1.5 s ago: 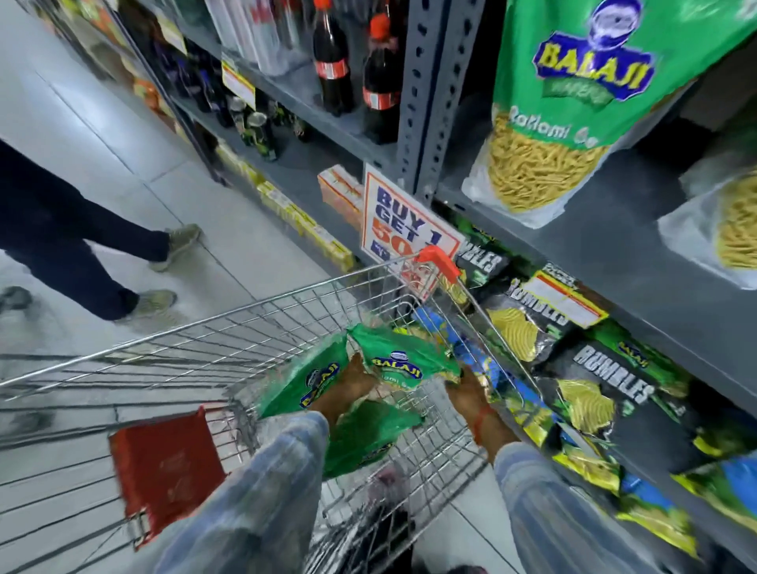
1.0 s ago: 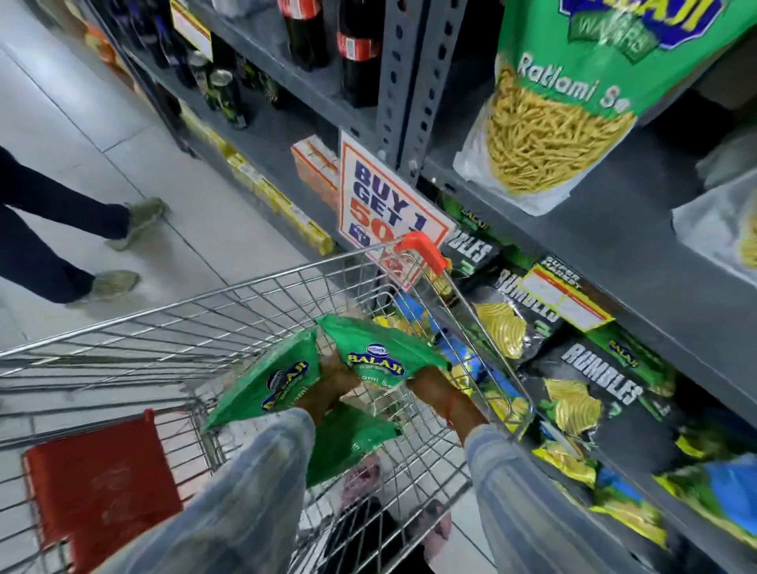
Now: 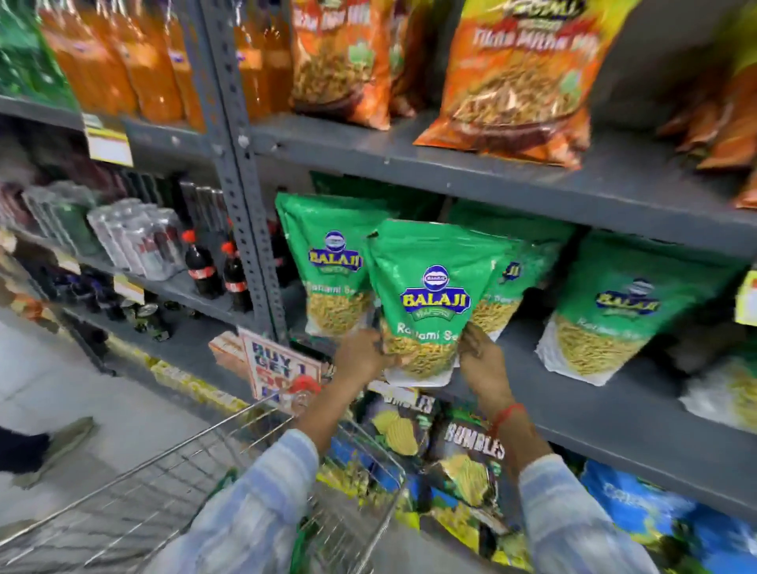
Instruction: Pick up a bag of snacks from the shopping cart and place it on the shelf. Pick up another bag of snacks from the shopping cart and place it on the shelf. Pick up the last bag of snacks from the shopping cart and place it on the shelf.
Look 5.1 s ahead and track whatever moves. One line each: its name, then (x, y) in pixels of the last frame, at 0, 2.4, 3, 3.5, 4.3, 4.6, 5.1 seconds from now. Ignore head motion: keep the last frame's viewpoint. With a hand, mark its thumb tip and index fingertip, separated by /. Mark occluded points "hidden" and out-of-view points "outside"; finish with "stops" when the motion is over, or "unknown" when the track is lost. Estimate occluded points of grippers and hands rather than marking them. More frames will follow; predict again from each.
green Balaji snack bag: (300, 542) (298, 467) (536, 370) (628, 353) hidden hidden hidden
green Balaji snack bag: (222, 488) (222, 488) (222, 488) (222, 488) (222, 488) (222, 488) (214, 538)
left hand: (416, 361)/(387, 363) (279, 523)/(265, 510) (503, 426)/(489, 413) (580, 396)/(537, 364) (277, 513)/(282, 519) (222, 573)/outside outside
right hand: (464, 350)/(457, 324) (342, 490)/(334, 456) (551, 421)/(559, 377) (635, 406)/(650, 379) (312, 474)/(311, 465) (246, 529)/(256, 517) (257, 521)/(241, 500)

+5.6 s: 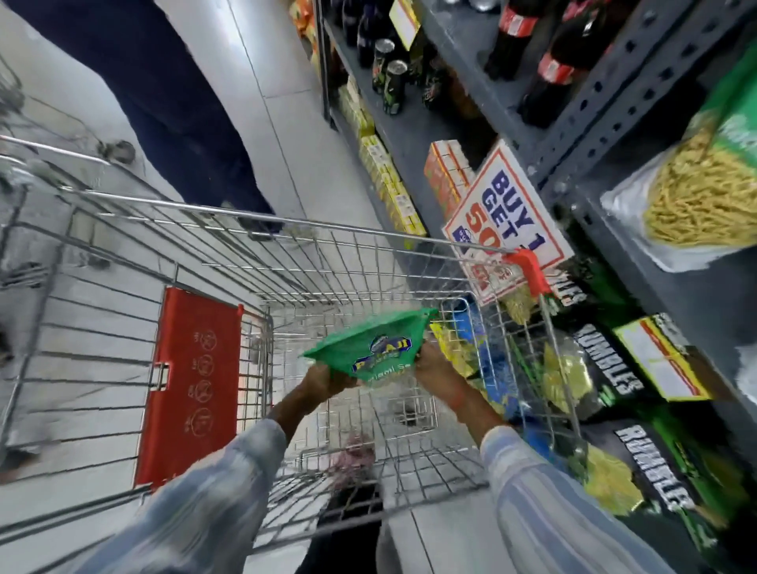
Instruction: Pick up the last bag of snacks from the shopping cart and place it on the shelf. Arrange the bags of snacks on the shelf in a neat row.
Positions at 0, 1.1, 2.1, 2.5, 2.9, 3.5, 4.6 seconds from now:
left hand: (357, 393)/(354, 376) outside unknown

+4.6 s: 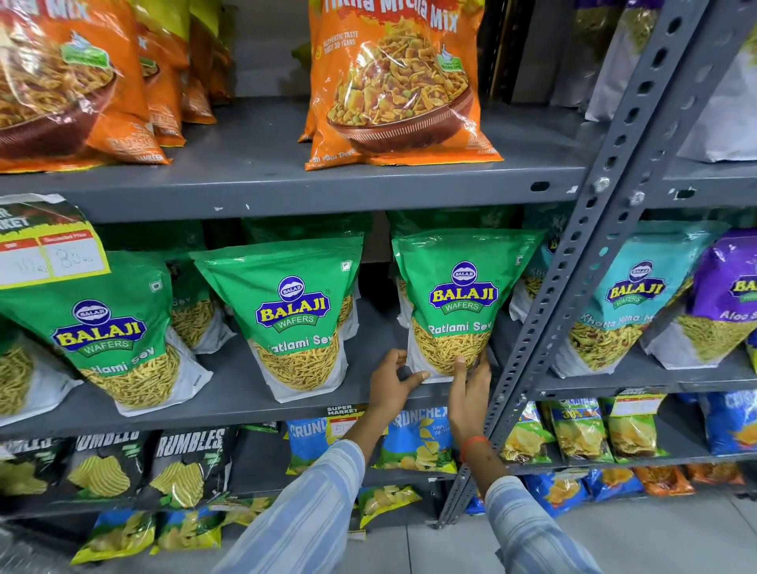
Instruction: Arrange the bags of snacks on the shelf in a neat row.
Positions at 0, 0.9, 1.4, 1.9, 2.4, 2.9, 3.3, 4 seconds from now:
green Balaji snack bag: (106, 335) (106, 335) (106, 335) (106, 335) (106, 335) (146, 328) (155, 326) (143, 330)
green Balaji snack bag: (292, 317) (305, 318) (331, 313) (323, 310) (337, 318) stops
green Balaji snack bag: (460, 301) (482, 307) stops
left hand: (428, 373)/(408, 358) (300, 386)/(272, 359) (311, 384)/(289, 363) (293, 376)/(247, 332) (111, 387)/(71, 366) (143, 396)/(133, 363) (146, 396)/(135, 365) outside
right hand: (459, 354)/(476, 344) (330, 341)/(316, 338) (342, 344)/(351, 335) (350, 351)/(368, 332) (177, 366)/(212, 336) (141, 374)/(171, 360) (143, 373)/(173, 358) (1, 378)/(42, 346)

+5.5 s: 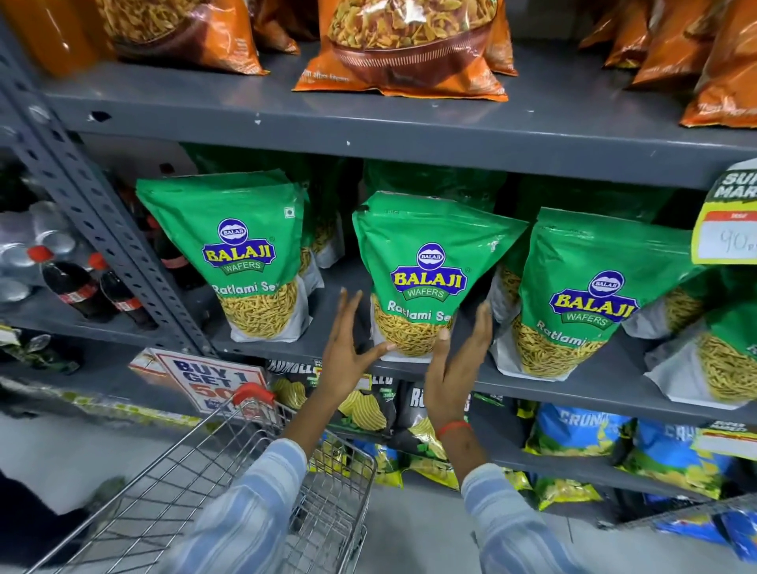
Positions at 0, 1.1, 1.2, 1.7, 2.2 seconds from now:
left hand: (394, 342)/(361, 292) (275, 313)/(214, 305) (266, 317)/(200, 309) (254, 325)/(236, 301) (249, 325)/(227, 302)
right hand: (448, 324)/(482, 304) (344, 312)/(364, 277) (317, 307)/(332, 278) (252, 305)/(290, 285) (251, 317)/(288, 287)

